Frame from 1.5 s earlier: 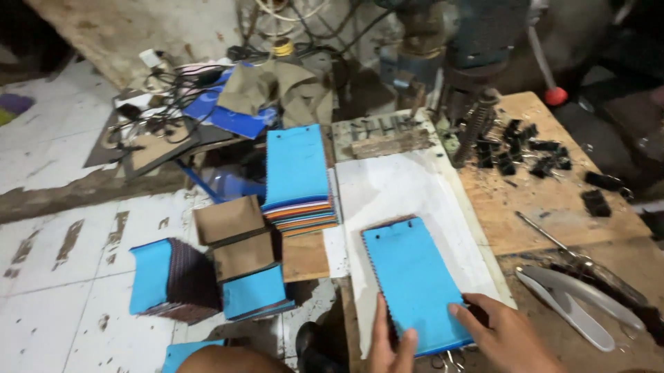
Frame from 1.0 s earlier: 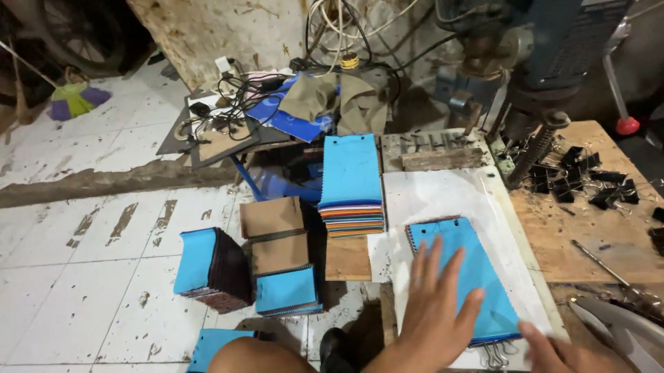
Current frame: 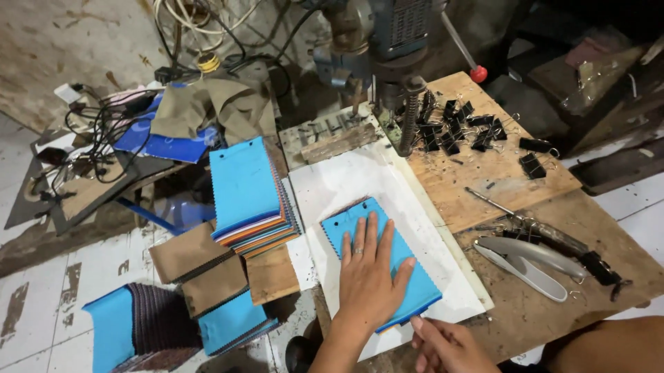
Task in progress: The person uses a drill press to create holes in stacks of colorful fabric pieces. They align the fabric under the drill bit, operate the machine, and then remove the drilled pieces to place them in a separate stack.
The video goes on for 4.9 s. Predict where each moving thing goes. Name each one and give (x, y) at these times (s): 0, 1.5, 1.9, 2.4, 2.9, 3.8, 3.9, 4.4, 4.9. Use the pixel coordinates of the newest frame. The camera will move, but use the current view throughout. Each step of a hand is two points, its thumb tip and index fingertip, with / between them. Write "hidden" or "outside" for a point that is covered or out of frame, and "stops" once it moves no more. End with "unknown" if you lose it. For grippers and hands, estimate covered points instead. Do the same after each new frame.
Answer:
thin blue-topped fabric swatch stack: (380, 261) (376, 263) (375, 270) (378, 271) (365, 265) (225, 175) stops
tall multicolored fabric swatch stack: (251, 197) (251, 197) (251, 197) (251, 197) (251, 197) (251, 197) (251, 197) (251, 197) (247, 233)
black binder clip: (415, 318) (466, 204) (466, 204) (466, 204) (466, 204) hidden hidden hidden hidden
left hand: (412, 258)/(390, 220) (374, 327)/(356, 300) (366, 310)/(352, 291) (359, 271)/(358, 291) (344, 274)/(330, 279) (216, 185)/(212, 190) (213, 184)/(209, 190) (186, 180)/(197, 188) (179, 189)/(223, 214)
right hand: (412, 318)/(412, 349) (419, 289)/(431, 279) (405, 299)/(430, 320) (390, 261)/(414, 268) (384, 254)/(401, 254) (193, 183)/(235, 173) (200, 180)/(245, 167) (240, 172)/(272, 163) (238, 162)/(256, 185)

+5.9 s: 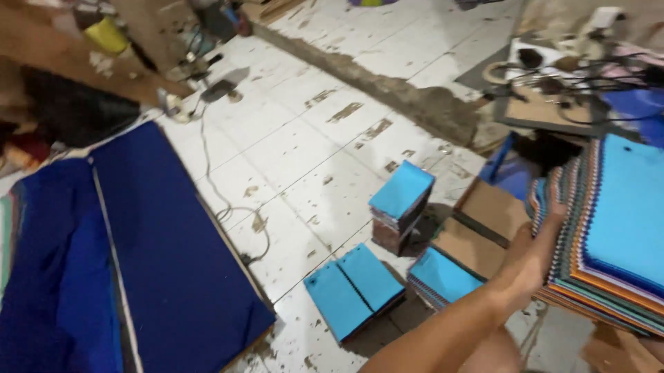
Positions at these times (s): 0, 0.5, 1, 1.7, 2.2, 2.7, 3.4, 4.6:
thin blue-topped fabric swatch stack: (629, 212) (379, 246) (340, 284) (325, 286) (330, 283) (339, 286) (343, 290) (361, 299)
tall multicolored fabric swatch stack: (591, 275) (330, 269) (300, 290) (293, 291) (333, 264) stops
left hand: (561, 201)/(571, 226) (332, 254)/(337, 248) (306, 296)/(307, 299) (299, 293)/(300, 293) (311, 268)/(287, 263) (331, 261)/(307, 263) (331, 264)/(302, 261) (370, 288)/(349, 275)

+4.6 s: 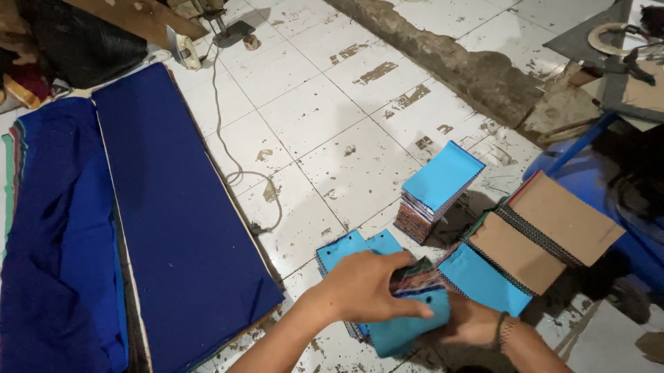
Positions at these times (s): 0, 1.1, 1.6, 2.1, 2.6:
thin blue-topped fabric swatch stack: (409, 319) (404, 259) (397, 270) (396, 262) (396, 262)
left hand: (429, 315)/(396, 287) (399, 229)/(382, 225) (373, 233)/(373, 236) (401, 280)/(399, 265) (419, 278)/(414, 263)
right hand: (420, 330)/(406, 283) (430, 274)/(445, 284) (415, 288)/(432, 290) (424, 294)/(437, 287) (542, 302)/(527, 291)

